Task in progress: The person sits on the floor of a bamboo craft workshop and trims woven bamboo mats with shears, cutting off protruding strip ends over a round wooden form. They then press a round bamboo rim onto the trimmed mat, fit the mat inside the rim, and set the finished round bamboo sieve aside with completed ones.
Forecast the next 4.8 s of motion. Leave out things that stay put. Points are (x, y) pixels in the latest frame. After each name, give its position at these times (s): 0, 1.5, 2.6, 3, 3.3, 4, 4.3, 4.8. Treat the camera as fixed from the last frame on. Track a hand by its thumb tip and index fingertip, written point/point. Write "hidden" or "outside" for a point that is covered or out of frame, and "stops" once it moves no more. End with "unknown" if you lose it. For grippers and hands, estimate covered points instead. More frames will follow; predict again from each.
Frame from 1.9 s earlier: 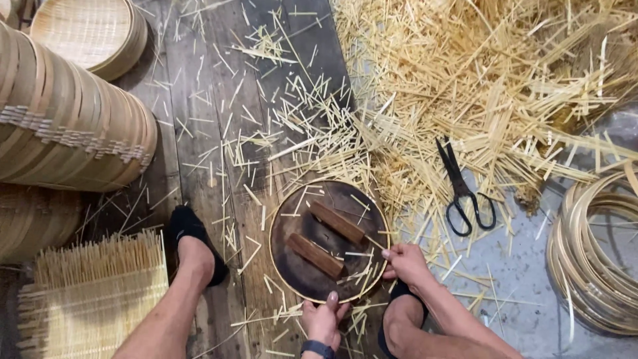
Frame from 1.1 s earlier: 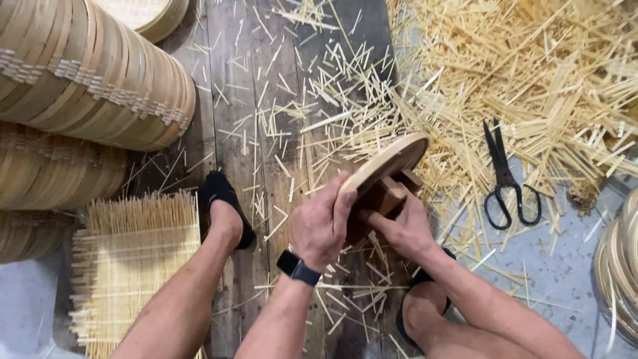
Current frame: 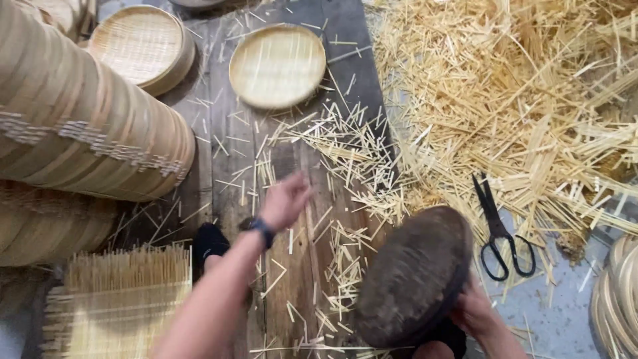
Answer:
dark round wooden form with two handles: (414, 276) (356, 217) hidden hidden hidden hidden hidden hidden
round woven bamboo sieve: (277, 67) hidden hidden hidden (276, 43) stops
woven bamboo mat: (125, 314) (54, 314) (342, 249) (352, 256) (354, 257) (355, 253) (365, 259) (333, 307)
thin bamboo rim hoop: hidden hidden hidden hidden outside outside outside (383, 216)
left hand: (312, 193)/(306, 172) (38, 320)/(41, 333) (285, 264)/(271, 256) (284, 263)/(277, 254) (288, 263)/(273, 251) (290, 256)/(251, 243) (336, 243)/(314, 257) (273, 219)/(296, 215)
right hand: (441, 292)/(444, 259) (399, 281)/(401, 297) (413, 259)/(413, 249) (412, 262)/(411, 257) (608, 291)/outside outside outside (482, 175)/(463, 153)

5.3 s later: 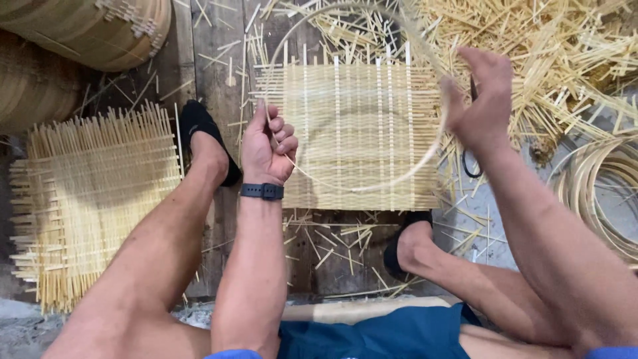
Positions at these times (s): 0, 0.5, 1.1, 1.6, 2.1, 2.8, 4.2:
thin bamboo rim hoop: (356, 98) (393, 186) (448, 238) (383, 122) (364, 113) (341, 147) (347, 140)
left hand: (258, 102)/(271, 111) (359, 122)/(363, 131) (363, 94)/(370, 163) (256, 70)/(275, 92) (260, 85)/(274, 105) (277, 149)/(271, 140) (285, 157)/(277, 153)
right hand: (445, 77)/(464, 56) (388, 113)/(393, 94) (373, 160)/(380, 148) (507, 61)/(473, 77) (475, 69)/(439, 87) (406, 134)/(409, 130) (411, 136)/(414, 130)

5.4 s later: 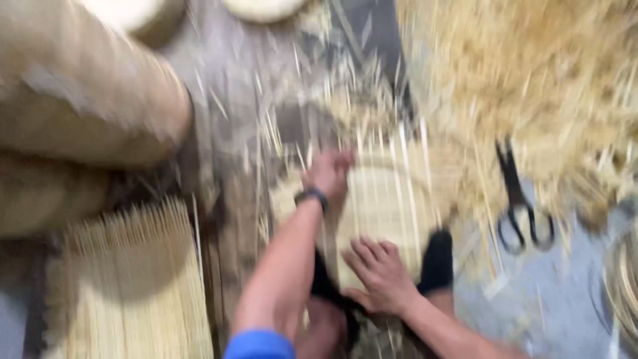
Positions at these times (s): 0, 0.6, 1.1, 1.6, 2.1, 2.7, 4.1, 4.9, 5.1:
dark round wooden form with two handles: hidden hidden hidden hidden hidden hidden (363, 264) (349, 245) (348, 249)
woven bamboo mat: (377, 214) (377, 214) (377, 214) (377, 214) (377, 214) (377, 214) (371, 258) (351, 248) (354, 252)
thin bamboo rim hoop: (377, 224) (374, 240) (367, 243) (362, 255) (360, 257) (359, 223) hidden hidden hidden
black metal shears: (517, 199) (517, 199) (517, 199) (517, 199) (517, 199) (517, 199) (501, 232) (428, 262) (450, 248)
left hand: (343, 162)/(350, 157) (361, 166)/(354, 178) (357, 175)/(344, 189) (319, 187)/(317, 183) (309, 186)/(311, 200) (290, 211)/(285, 215) (375, 304)/(366, 226) (387, 243)/(335, 221) (383, 246)/(333, 222)
right hand: (344, 291)/(345, 252) (374, 173)/(374, 177) (397, 186)/(392, 189) (321, 184)/(330, 192) (323, 188)/(335, 187) (504, 266)/(500, 254) (495, 270)/(517, 265) (414, 262)/(423, 288) (435, 273)/(450, 296)

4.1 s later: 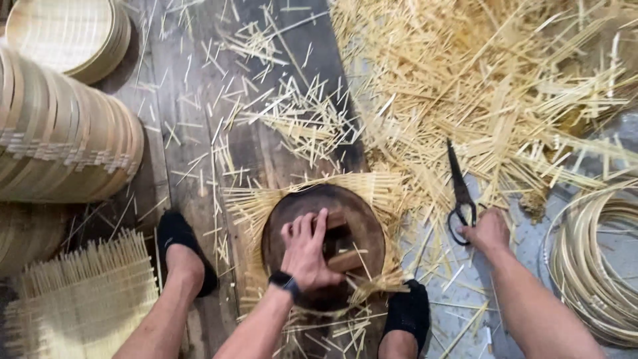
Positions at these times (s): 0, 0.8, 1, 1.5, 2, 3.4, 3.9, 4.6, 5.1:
dark round wooden form with two handles: (323, 246) (309, 231) (310, 234) (311, 238) (313, 247) (311, 252) (307, 253) (312, 259) (312, 261)
woven bamboo mat: (321, 239) (305, 233) (309, 236) (310, 239) (314, 249) (304, 255) (298, 254) (305, 259) (307, 257)
black metal shears: (462, 194) (383, 233) (404, 217) (386, 210) (396, 208) (389, 212) (402, 213) (373, 216) (383, 216)
left hand: (339, 282)/(321, 209) (345, 222)/(294, 210) (342, 226)/(293, 211) (345, 235)/(299, 205) (348, 265)/(313, 212) (313, 278)/(333, 248) (321, 230)/(270, 240) (337, 237)/(282, 232) (342, 260)/(294, 225)
right hand: (460, 231)/(480, 223) (370, 237)/(383, 260) (391, 243)/(409, 263) (400, 224)/(415, 219) (417, 220)/(424, 217) (406, 218)/(418, 208) (415, 222)/(437, 219) (390, 216)/(404, 219) (400, 228)/(408, 224)

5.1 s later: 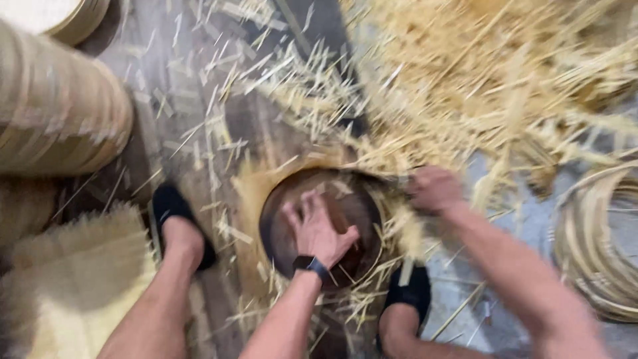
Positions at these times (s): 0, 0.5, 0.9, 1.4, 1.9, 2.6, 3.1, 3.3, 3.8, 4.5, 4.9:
dark round wooden form with two handles: (321, 227) (319, 230) (317, 228) (316, 223) (316, 224) (317, 228) (324, 219) (304, 220) (310, 226) (320, 240) (320, 240)
thin bamboo rim hoop: (321, 227) (317, 230) (316, 228) (316, 223) (317, 224) (315, 228) (321, 219) (301, 219) (322, 218) (350, 219) (331, 245)
black metal shears: (394, 182) (392, 183) (388, 181) (397, 177) (393, 180) (377, 171) (520, 114) (497, 211) (469, 78) (473, 192) (450, 190)
left hand: (352, 227)/(302, 192) (348, 248)/(323, 196) (338, 252)/(332, 202) (331, 259)/(341, 219) (326, 258)/(348, 234) (319, 272)/(341, 254) (339, 261)/(353, 240) (345, 228)/(328, 209) (364, 241)/(341, 195) (436, 64)/(403, 5) (335, 179)/(329, 176)
right hand: (411, 193)/(419, 189) (418, 188)/(432, 189) (406, 192)/(420, 188) (416, 181)/(425, 180) (422, 185)/(431, 186) (398, 169)/(413, 167) (509, 120)/(522, 132) (499, 230)/(508, 231) (462, 102)/(500, 104) (449, 216)/(467, 222) (376, 233)/(382, 225)

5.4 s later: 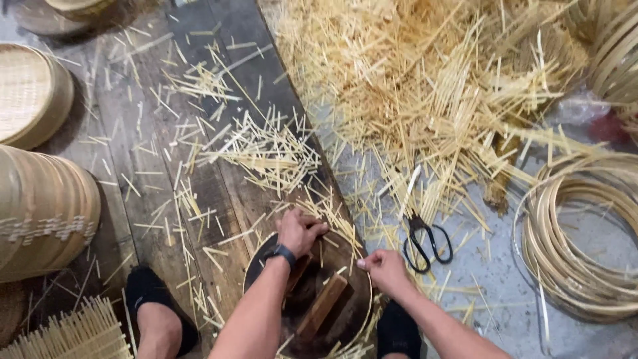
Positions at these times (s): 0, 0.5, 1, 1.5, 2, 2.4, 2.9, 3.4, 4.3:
dark round wooden form with two handles: (309, 294) (309, 294) (309, 294) (309, 294) (309, 294) (280, 239) (299, 230) (343, 249) hidden
woven bamboo mat: hidden hidden hidden hidden hidden hidden (283, 226) (286, 231) (273, 242)
thin bamboo rim hoop: (309, 294) (301, 291) (302, 279) (299, 242) (298, 230) (269, 250) (286, 251) (270, 250) (265, 247)
left hand: (324, 227)/(317, 227) (250, 257)/(246, 257) (243, 288)/(243, 290) (289, 299)/(284, 306) (308, 295)/(307, 303) (268, 295)/(270, 298) (259, 273)/(245, 245) (259, 236)/(251, 213) (195, 223)/(200, 228)
right hand: (358, 262)/(365, 268) (357, 273)/(364, 278) (359, 266)/(366, 272) (359, 233)/(362, 233) (359, 230)/(364, 234) (310, 252)/(294, 229) (285, 271)/(289, 242) (368, 253)/(359, 232) (352, 289)/(345, 286)

